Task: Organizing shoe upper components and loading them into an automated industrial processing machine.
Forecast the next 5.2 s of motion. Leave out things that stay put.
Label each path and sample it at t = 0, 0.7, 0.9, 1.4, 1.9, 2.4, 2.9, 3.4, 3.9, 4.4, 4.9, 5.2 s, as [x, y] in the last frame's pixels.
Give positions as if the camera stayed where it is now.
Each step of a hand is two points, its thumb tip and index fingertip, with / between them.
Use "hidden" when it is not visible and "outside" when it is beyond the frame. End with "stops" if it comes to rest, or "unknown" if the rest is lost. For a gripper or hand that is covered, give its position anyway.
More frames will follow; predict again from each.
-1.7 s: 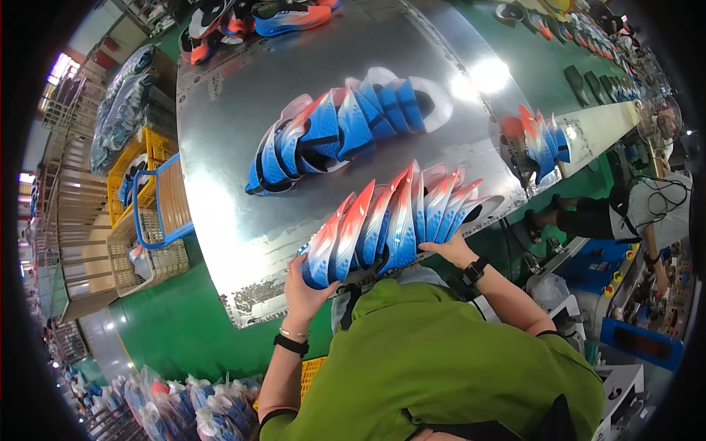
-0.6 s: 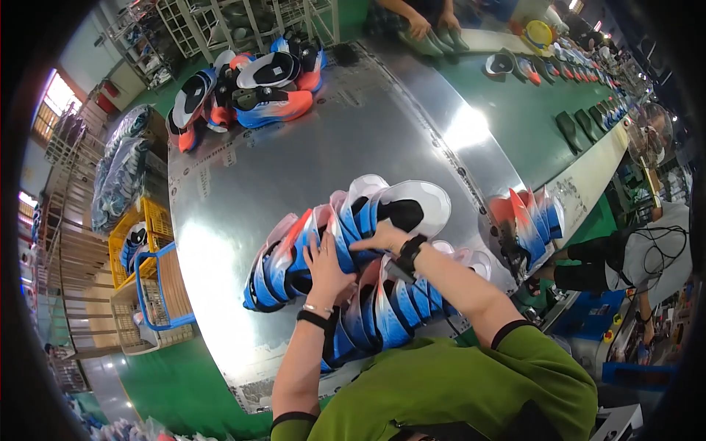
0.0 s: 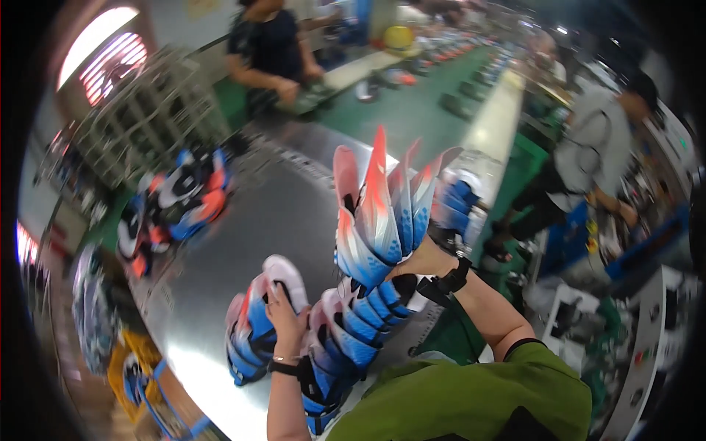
blue and coral shoe upper: [417, 204] [535, 322] [549, 303] [610, 230] [608, 211] [653, 236] hidden [685, 301] [687, 295] hidden hidden hidden
blue and coral shoe upper: hidden hidden hidden hidden hidden [619, 247] [632, 285] [631, 287] [646, 307] [651, 309] [646, 317] [645, 317]
left hand: [311, 310]/[280, 284] [524, 305]/[515, 308] [532, 279]/[529, 290] [580, 217]/[588, 237] [590, 207]/[594, 222] [620, 241]/[616, 251] [641, 270]/[634, 282] [648, 277]/[646, 290] [671, 299]/[662, 310] [672, 294]/[663, 309] [668, 302]/[658, 313] [668, 301]/[658, 312]
right hand: [388, 278]/[385, 227] [533, 313]/[518, 308] [574, 301]/[574, 285] [586, 263]/[622, 238] [591, 222]/[619, 222] [637, 256]/[659, 266] unknown

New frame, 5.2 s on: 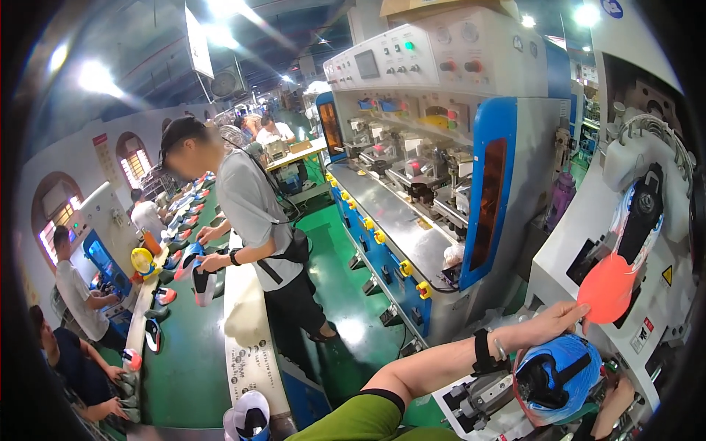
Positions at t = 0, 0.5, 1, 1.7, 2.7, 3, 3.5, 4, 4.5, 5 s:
blue and coral shoe upper: [625, 248] [629, 265] stops
blue and coral shoe upper: [557, 378] [550, 402] [559, 432] hidden hidden hidden hidden hidden hidden hidden
left hand: [588, 305]/[580, 333] [540, 328]/[552, 347] [551, 395]/[574, 401] [588, 372]/[592, 397] unknown
right hand: [615, 375]/[617, 384] [587, 423]/[601, 407] outside/[605, 423] unknown

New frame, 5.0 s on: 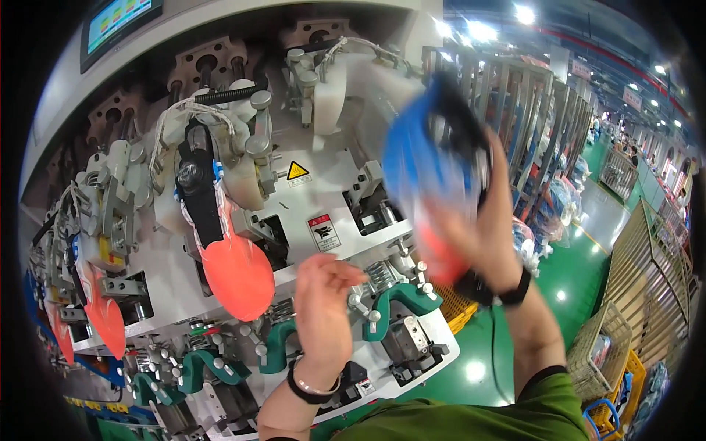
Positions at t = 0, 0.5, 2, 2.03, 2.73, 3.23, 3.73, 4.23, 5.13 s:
blue and coral shoe upper: [57, 325] [57, 325] [57, 325] [57, 325] [54, 315] hidden [158, 412] [178, 421] [184, 420]
blue and coral shoe upper: [95, 300] [95, 300] [95, 300] [95, 300] [95, 300] [80, 267] [232, 397] [248, 403] [256, 388]
blue and coral shoe upper: [439, 176] [395, 143] [438, 174] stops
left hand: [312, 270]/[341, 258] [386, 199]/[406, 212] [173, 423]/[180, 431] [165, 422]/[172, 430] unknown
right hand: [430, 206]/[478, 140] [381, 156]/[414, 105] [159, 364]/[165, 362] [151, 349]/[156, 348] [156, 345]/[163, 346] [69, 250]/[62, 206] [230, 414]/[241, 394] [242, 432]/[263, 422] [261, 426]/[270, 427]

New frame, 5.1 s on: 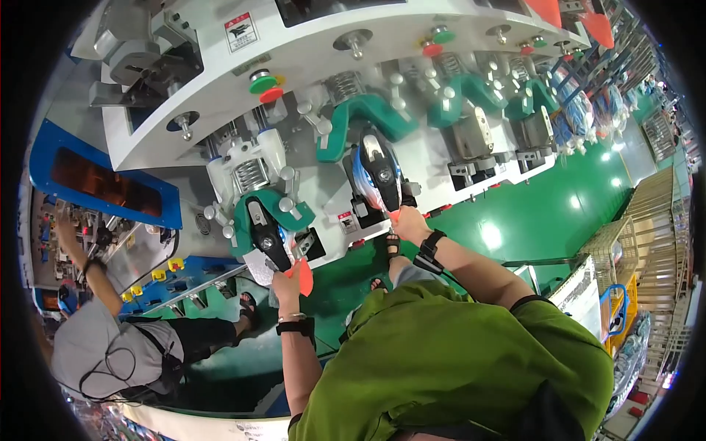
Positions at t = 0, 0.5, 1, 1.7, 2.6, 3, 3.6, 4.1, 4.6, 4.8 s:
blue and coral shoe upper: [276, 243] [275, 258] [273, 262] [273, 260] [277, 259] [281, 265] [289, 262] stops
blue and coral shoe upper: [378, 176] [374, 186] [380, 200] [380, 200] [378, 190] [374, 186] hidden hidden [379, 206] [379, 206]
blue and coral shoe upper: [543, 9] [543, 9] [543, 9] [543, 9] [543, 9] [543, 9] [543, 9] outside outside [520, 31]
blue and coral shoe upper: [596, 25] [596, 25] [596, 25] [596, 25] [596, 25] [596, 25] [596, 25] [582, 1] outside [600, 8]
left hand: [300, 263]/[290, 276] [299, 270]/[295, 280] [296, 270]/[295, 279] [294, 275]/[286, 273] [299, 271]/[294, 280] [298, 273]/[295, 278] [518, 10]/outside outside outside [519, 58]/[487, 38]
right hand: [391, 219]/[399, 220] [382, 225]/[392, 227] [431, 228]/[417, 222] [424, 216]/[413, 220] [396, 244]/[409, 233] [401, 245]/[402, 244] [595, 45]/[599, 37] [584, 8]/outside outside unknown

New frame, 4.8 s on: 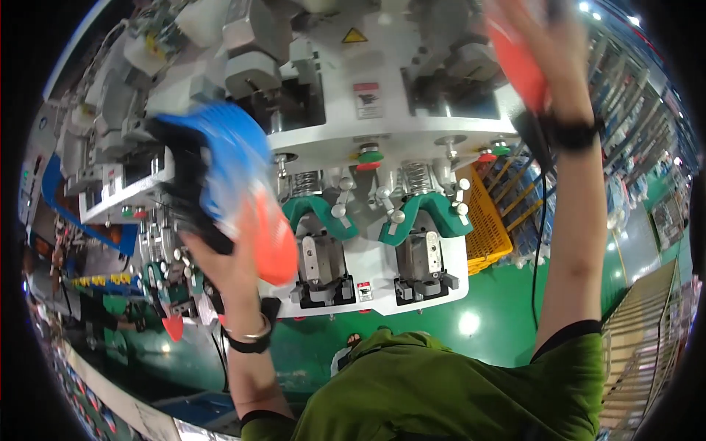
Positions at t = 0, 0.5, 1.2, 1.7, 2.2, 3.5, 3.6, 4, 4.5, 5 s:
blue and coral shoe upper: [226, 187] [309, 273] [310, 281] [313, 277] [310, 315] hidden hidden hidden hidden hidden
blue and coral shoe upper: [524, 44] [427, 268] [427, 249] [420, 252] hidden hidden hidden hidden hidden hidden
left hand: [243, 218]/[198, 205] [327, 281]/[303, 275] [335, 301]/[333, 308] [335, 304]/[334, 308] [313, 373]/[306, 374] outside outside outside outside outside
right hand: [494, 15]/outside [421, 273]/[448, 248] [430, 292]/[433, 271] [409, 300]/[393, 287] [285, 348]/[288, 349] outside outside outside outside outside

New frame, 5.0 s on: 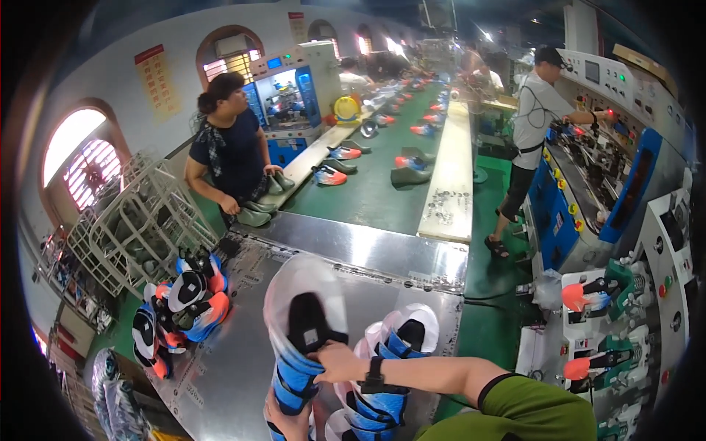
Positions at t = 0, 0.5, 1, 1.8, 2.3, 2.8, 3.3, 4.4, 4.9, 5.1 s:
short nested stack of blue and coral shoe uppers: [301, 342] [516, 304] [555, 283] [554, 289] [551, 293] [558, 302] [535, 319] [565, 253] [600, 207] [592, 190]
left hand: [314, 400]/[278, 387] [477, 368]/[458, 339] [518, 345]/[508, 315] [498, 302]/[499, 300] [570, 255]/[559, 221] [534, 296]/[535, 290] [518, 290]/[516, 285] [503, 270]/[514, 272] [568, 260]/[562, 247] [563, 236]/[560, 230]
right hand: [322, 380]/[311, 358] [483, 351]/[480, 334] [525, 331]/[520, 311] unknown

